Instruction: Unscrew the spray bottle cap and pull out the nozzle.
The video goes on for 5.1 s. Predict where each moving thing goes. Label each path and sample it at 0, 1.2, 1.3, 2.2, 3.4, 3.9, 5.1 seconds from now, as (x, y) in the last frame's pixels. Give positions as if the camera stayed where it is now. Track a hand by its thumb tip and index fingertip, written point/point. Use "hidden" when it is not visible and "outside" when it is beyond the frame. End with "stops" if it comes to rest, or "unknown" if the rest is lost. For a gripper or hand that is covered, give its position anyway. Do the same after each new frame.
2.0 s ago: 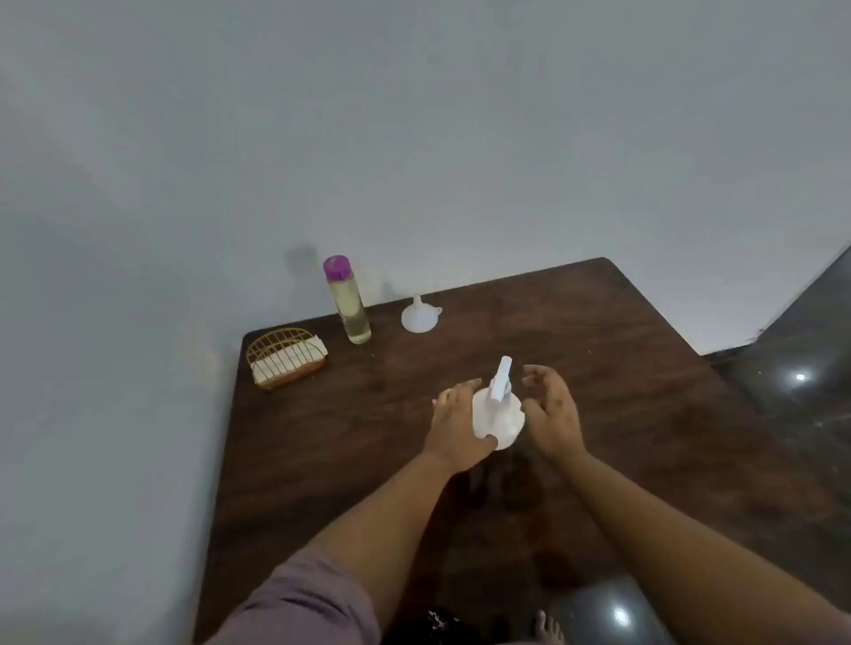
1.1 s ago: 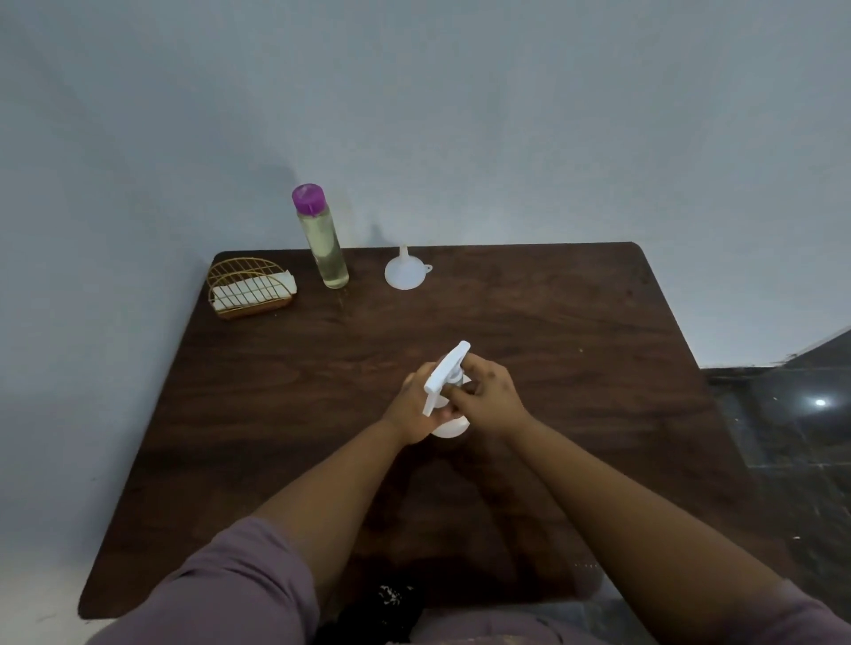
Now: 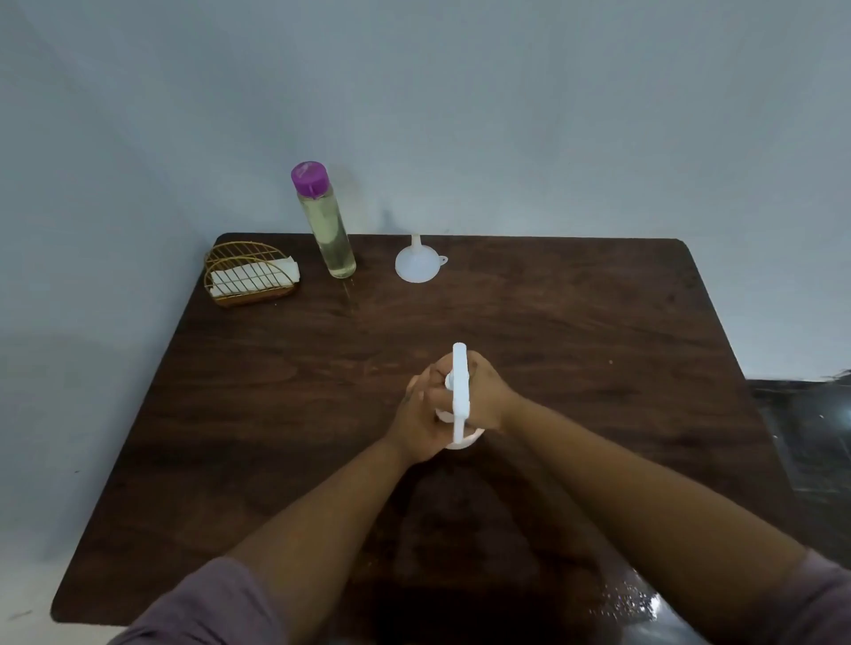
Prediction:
left hand: (473, 419)/(461, 374) (490, 422)/(469, 376) (490, 421)/(474, 378) (487, 420)/(466, 377) (485, 423)/(463, 371) (489, 422)/(465, 374) (492, 419)/(466, 366)
right hand: (430, 396)/(446, 402) (443, 397)/(458, 375) (460, 398)/(448, 367) (462, 395)/(475, 372) (473, 394)/(484, 356) (463, 405)/(475, 350) (479, 419)/(470, 326)

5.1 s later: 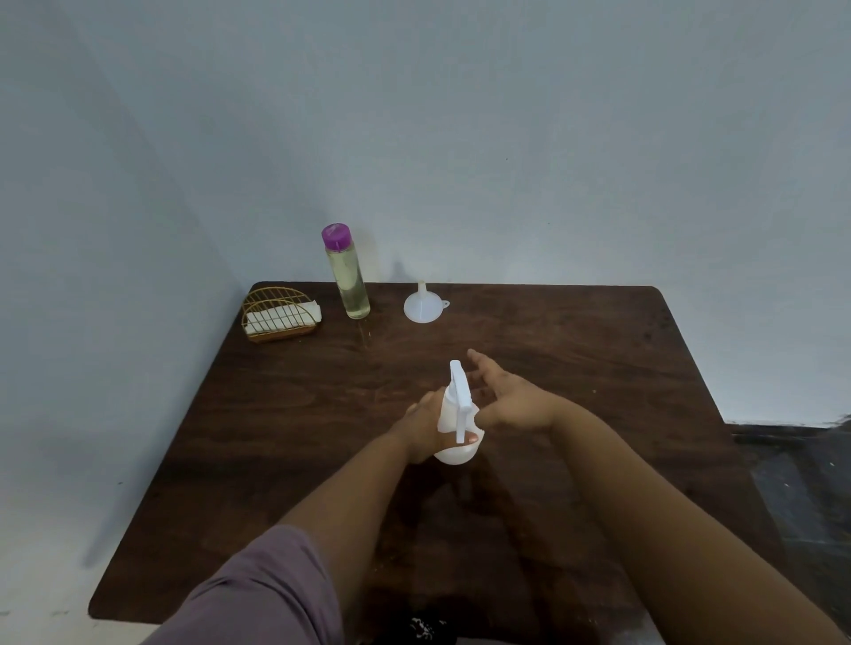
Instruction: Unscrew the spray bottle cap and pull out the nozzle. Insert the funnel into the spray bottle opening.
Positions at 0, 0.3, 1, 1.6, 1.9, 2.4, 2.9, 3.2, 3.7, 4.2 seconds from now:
white trigger spray nozzle with tube: (460, 388) (457, 388) (542, 309) (647, 323) (679, 334) (726, 359) (654, 458) (630, 474) (606, 495) (604, 493)
left hand: (485, 435)/(463, 392) (474, 439)/(456, 403) (477, 438)/(454, 391) (472, 437)/(454, 389) (475, 436)/(454, 389) (476, 439)/(450, 378) (510, 405)/(449, 358) (573, 438)/(526, 383) (575, 452)/(535, 399) (562, 455)/(521, 402)
right hand: (470, 425)/(464, 352) (433, 404)/(456, 385) (494, 314)/(507, 296) (578, 316)/(598, 307) (606, 323)/(630, 312) (677, 346)/(701, 335) (644, 451)/(655, 456) (630, 477)/(647, 483) (622, 499)/(640, 507) (614, 506)/(663, 479)

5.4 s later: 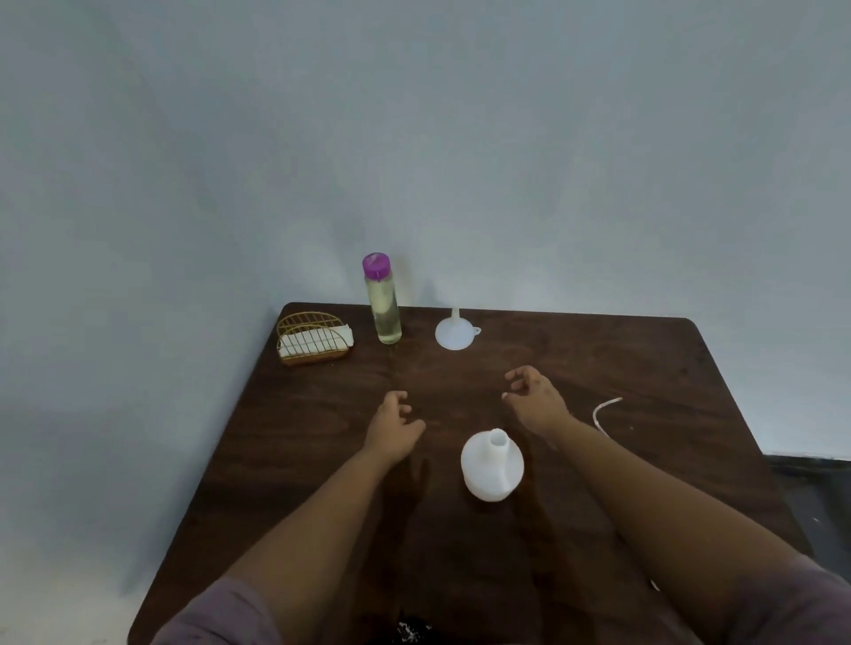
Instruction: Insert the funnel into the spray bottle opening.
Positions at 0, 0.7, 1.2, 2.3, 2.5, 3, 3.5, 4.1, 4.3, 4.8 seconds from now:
white plastic funnel: (455, 332) (455, 332) (454, 330) (518, 414) (511, 412) (500, 414) (501, 422) stops
right hand: (505, 395)/(508, 380) (480, 326)/(485, 321) (469, 332)/(471, 327) (540, 366)/(532, 380) (535, 380)/(532, 376) (528, 392)/(523, 390) (528, 399)/(530, 397) (529, 406)/(531, 402) (531, 405)/(535, 400) (516, 399)/(541, 378)

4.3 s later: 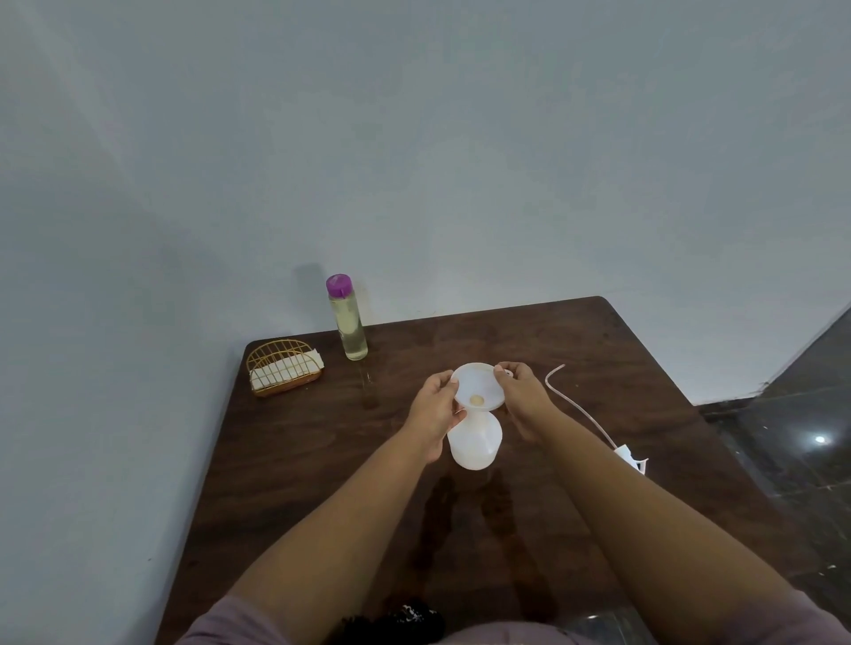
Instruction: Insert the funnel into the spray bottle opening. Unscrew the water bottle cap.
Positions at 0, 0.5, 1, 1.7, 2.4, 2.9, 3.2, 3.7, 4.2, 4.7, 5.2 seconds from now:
clear water bottle with yellowish liquid: (348, 324) (348, 324) (348, 324) (348, 324) (368, 393) (367, 449) (369, 461) stops
purple bottle cap: (339, 286) (339, 286) (339, 286) (339, 286) (346, 351) (345, 406) hidden hidden hidden (341, 410) (336, 407)
left hand: (456, 381)/(456, 375) (431, 356)/(423, 346) (372, 316)/(359, 313) (328, 296)/(311, 295) (360, 383)/(329, 365) (377, 441)/(360, 402) (362, 434)/(359, 411) (364, 426)/(359, 411) (367, 424)/(363, 402) (372, 438)/(365, 416) (371, 439)/(362, 416)
right hand: (496, 368)/(498, 367) (484, 363)/(499, 344) (417, 322)/(427, 293) (330, 298)/(323, 261) (341, 360)/(345, 350) (351, 427)/(344, 395) (329, 406)/(338, 393) (331, 405)/(340, 393) (352, 432)/(329, 410) (337, 419)/(341, 396) (330, 412)/(344, 394)

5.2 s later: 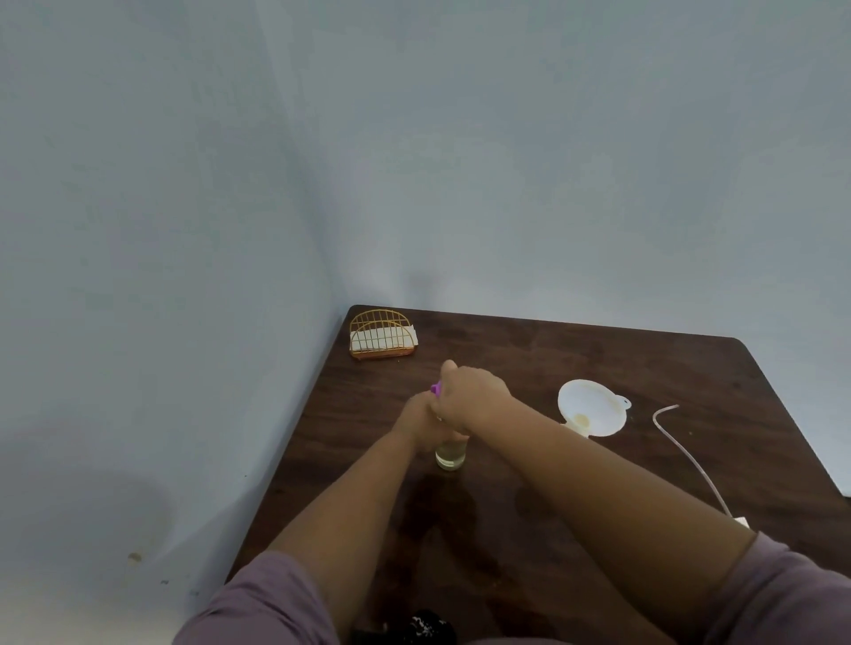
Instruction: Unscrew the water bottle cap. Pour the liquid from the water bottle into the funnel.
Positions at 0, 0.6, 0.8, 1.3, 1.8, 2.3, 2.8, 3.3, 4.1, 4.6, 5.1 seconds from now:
clear water bottle with yellowish liquid: (451, 450) (451, 448) (451, 448) (451, 444) (450, 443) (451, 448) (450, 437) (450, 424) stops
purple bottle cap: (437, 390) (441, 394) (440, 392) (441, 388) (442, 385) (440, 400) (447, 394) (482, 394) (674, 545) hidden hidden
left hand: (461, 429)/(454, 404) (463, 431)/(459, 406) (469, 434)/(457, 395) (464, 432)/(461, 398) (463, 432)/(460, 404) (466, 427)/(463, 396) (467, 432)/(463, 409) (479, 432)/(451, 389) (558, 535)/(505, 493) (550, 582)/(504, 522) (450, 459)/(406, 418)
right hand: (432, 393)/(447, 379) (448, 411)/(442, 382) (416, 414)/(410, 374) (404, 390)/(427, 361) (425, 396)/(444, 368) (450, 420)/(418, 382) (452, 411)/(430, 382) (460, 414)/(473, 384) (659, 557)/(679, 523) (640, 592)/(654, 555) (466, 468)/(487, 408)

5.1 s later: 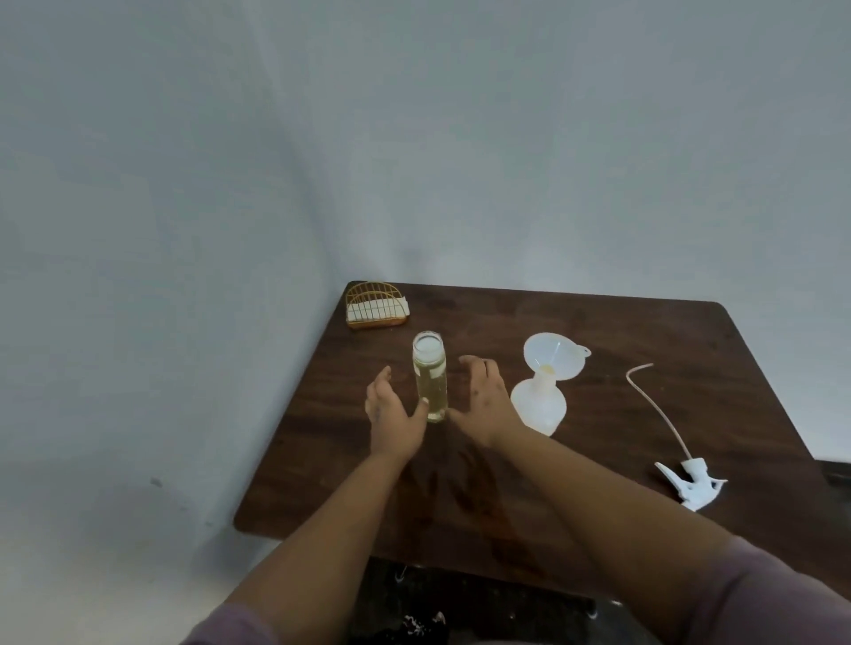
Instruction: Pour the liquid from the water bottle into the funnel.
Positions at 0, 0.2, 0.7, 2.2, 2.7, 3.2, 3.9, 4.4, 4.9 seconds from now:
clear water bottle with yellowish liquid: (431, 378) (431, 378) (438, 379) (617, 365) (620, 353) (622, 343) stops
left hand: (426, 402)/(388, 369) (433, 380)/(399, 343) (457, 367)/(448, 348) (569, 395)/(522, 326) (563, 382)/(540, 333) (572, 382)/(541, 333) stops
right hand: (440, 409)/(460, 358) (423, 394)/(452, 337) (429, 389)/(430, 370) (605, 390)/(609, 354) (585, 363)/(589, 325) (596, 354)/(591, 315) (595, 359)/(585, 322) stops

